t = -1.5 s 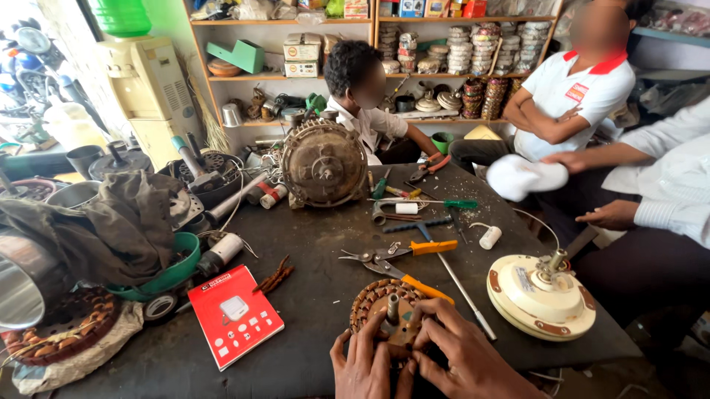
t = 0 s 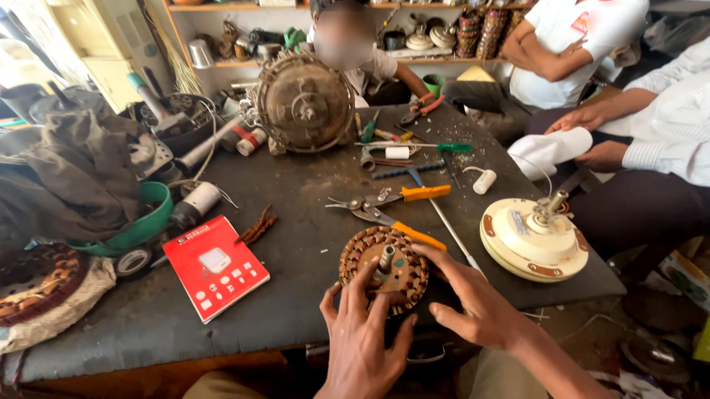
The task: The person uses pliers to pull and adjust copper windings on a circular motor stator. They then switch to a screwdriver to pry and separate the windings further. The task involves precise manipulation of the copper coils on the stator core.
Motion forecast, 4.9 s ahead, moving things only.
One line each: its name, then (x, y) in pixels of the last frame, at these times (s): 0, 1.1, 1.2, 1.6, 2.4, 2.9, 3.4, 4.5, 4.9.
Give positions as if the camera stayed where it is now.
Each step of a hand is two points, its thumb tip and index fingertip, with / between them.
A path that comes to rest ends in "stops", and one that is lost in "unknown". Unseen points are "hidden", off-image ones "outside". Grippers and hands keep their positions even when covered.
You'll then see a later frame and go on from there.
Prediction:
left hand: (413, 322)/(398, 297) (410, 323)/(401, 302) (407, 330)/(401, 300) (397, 323)/(395, 303) (398, 329)/(388, 311) (394, 324)/(387, 274) (394, 324)/(382, 282) (398, 324)/(391, 274) (397, 322)/(383, 291)
right hand: (433, 312)/(414, 246) (432, 311)/(410, 252) (433, 310)/(409, 251) (435, 314)/(407, 250) (421, 315)/(403, 257) (407, 325)/(405, 301) (410, 316)/(405, 292) (409, 315)/(403, 284) (409, 315)/(402, 286)

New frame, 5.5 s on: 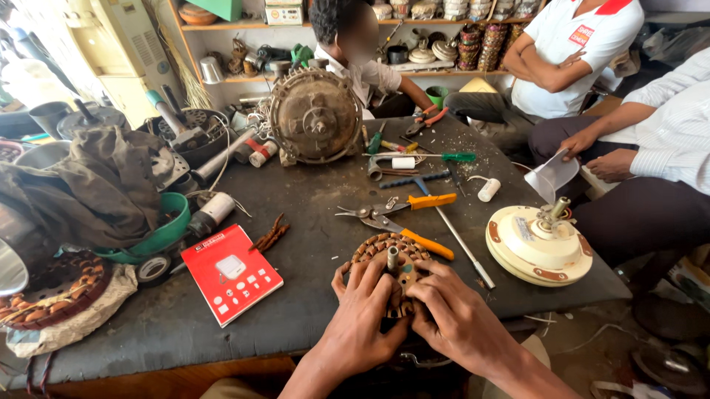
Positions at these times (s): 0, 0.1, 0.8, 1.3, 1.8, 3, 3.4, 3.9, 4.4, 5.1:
circular motor stator with copper windings: (389, 274) (391, 274) (394, 274) (392, 273) (391, 271) (397, 281) (404, 277) (386, 269) stops
small yellow-handled screwdriver: (410, 147) (410, 147) (410, 147) (410, 147) (410, 147) hidden hidden hidden (471, 301) (449, 308)
left hand: (404, 325)/(392, 301) (403, 326)/(394, 299) (411, 325)/(405, 294) (417, 321)/(412, 298) (418, 314)/(409, 297) (416, 306)/(407, 300) (418, 306)/(411, 297) (378, 304)/(350, 274) (371, 274)/(313, 228) (409, 282)/(340, 205)
right hand: (418, 314)/(412, 287) (419, 313)/(413, 289) (452, 282)/(447, 273) (438, 289)/(437, 276) (437, 288)/(435, 274) (410, 154)/(394, 147) (410, 149)/(397, 137) (476, 325)/(459, 301) (462, 325)/(439, 298) (432, 321)/(426, 283)

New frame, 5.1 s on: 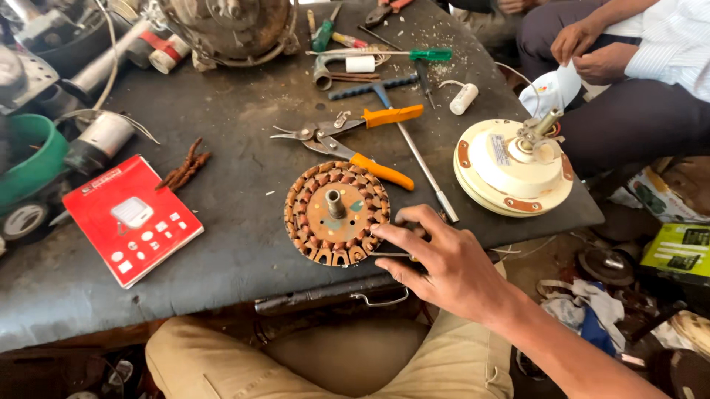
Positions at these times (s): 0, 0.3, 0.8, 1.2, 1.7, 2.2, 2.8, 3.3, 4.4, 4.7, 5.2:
circular motor stator with copper windings: (337, 213) (336, 214) (334, 205) (346, 225) (348, 215) (338, 223) (323, 179) (305, 189) (313, 180) stops
small yellow-handled screwdriver: (404, 256) (402, 262) (411, 253) (406, 273) (401, 297) (391, 308) (410, 227) (421, 213) (390, 231) (386, 241) (382, 248)
left hand: (350, 237)/(241, 133) (356, 299)/(322, 172) (339, 243)/(303, 153) (351, 249)/(305, 170) (337, 222)/(307, 154) (379, 283)/(330, 174) (357, 238)/(338, 143) (333, 240)/(321, 162) (357, 223)/(328, 178) (356, 222)/(329, 178) (351, 220)/(329, 179)
right hand: (385, 267)/(378, 226) (383, 261)/(389, 205) (370, 228)/(383, 188) (371, 224)/(378, 187) (362, 262)/(385, 203) (358, 271)/(387, 234) (397, 231)/(405, 215) (401, 217)/(400, 199) (380, 238)/(387, 220) (373, 242)/(383, 230) (369, 244)/(382, 233)

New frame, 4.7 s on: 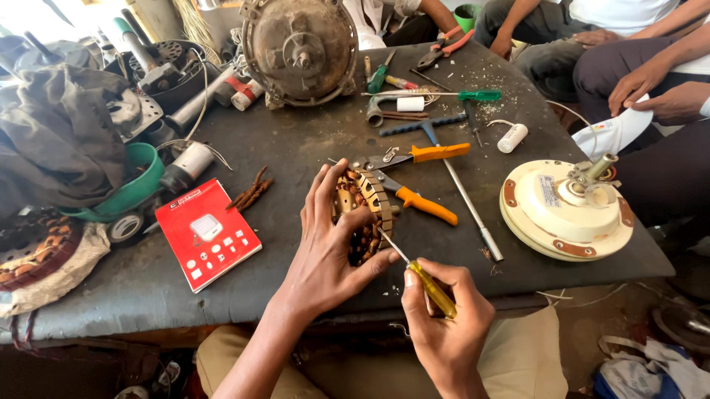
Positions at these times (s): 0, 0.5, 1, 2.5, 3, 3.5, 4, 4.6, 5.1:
small yellow-handled screwdriver: (420, 276) (415, 279) (419, 247) (413, 260) (402, 251) (412, 251) (425, 258) (403, 257) (403, 261)
left hand: (395, 256)/(373, 214) (391, 254)/(373, 214) (382, 249)/(362, 203) (387, 257)/(366, 210) (381, 248)/(365, 206) (380, 252)/(362, 207) stops
right hand: (411, 277)/(421, 266) (406, 278)/(419, 268) (404, 244)/(421, 240) (397, 250)/(403, 237) (392, 245)/(391, 232) (396, 252)/(403, 233) (408, 252)/(408, 234) (387, 252)/(393, 230) (385, 254)/(393, 232)

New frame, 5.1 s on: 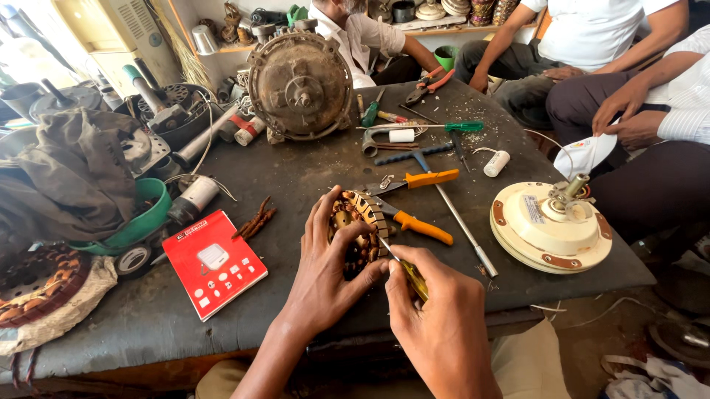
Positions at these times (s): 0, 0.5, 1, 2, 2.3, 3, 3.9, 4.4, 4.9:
small yellow-handled screwdriver: (407, 272) (388, 268) (389, 273) (386, 272) (381, 262) (387, 263) (384, 276) (388, 281) (393, 281)
left hand: (388, 268)/(368, 225) (378, 264)/(365, 225) (376, 263)/(361, 225) (374, 260)/(361, 221) (375, 259)/(360, 220) (376, 258)/(357, 220) (375, 262)/(359, 222) (376, 266)/(359, 223) (378, 272)/(362, 226)
right hand: (391, 265)/(397, 245) (382, 265)/(384, 246) (378, 263)/(381, 245) (376, 265)/(378, 245) (389, 257)/(373, 247) (396, 254)/(380, 249) (370, 263)/(377, 250) (377, 267)/(378, 251) (378, 269)/(382, 251)

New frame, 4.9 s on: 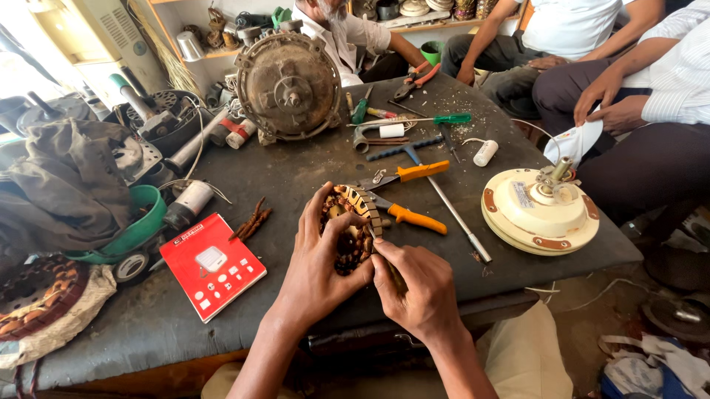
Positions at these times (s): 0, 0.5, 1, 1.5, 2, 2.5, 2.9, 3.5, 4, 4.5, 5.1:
small yellow-handled screwdriver: (390, 269) (376, 258) (381, 269) (383, 270) (396, 256) (398, 250) (392, 241) (400, 257) (403, 253) (418, 233) (402, 256)
left hand: (375, 262)/(358, 217) (372, 263)/(357, 211) (369, 274)/(363, 219) (371, 274)/(359, 217) (365, 275)/(358, 215) (371, 276)/(363, 219) stops
right hand: (375, 258)/(378, 241) (378, 248)/(376, 243) (369, 254)/(378, 246) (365, 257)/(376, 247) (376, 245)/(389, 242) (378, 242)/(389, 242) (378, 237)/(387, 232) (395, 263)/(397, 247) (399, 260)/(401, 243) (424, 241)/(425, 227) (395, 264)/(400, 245)

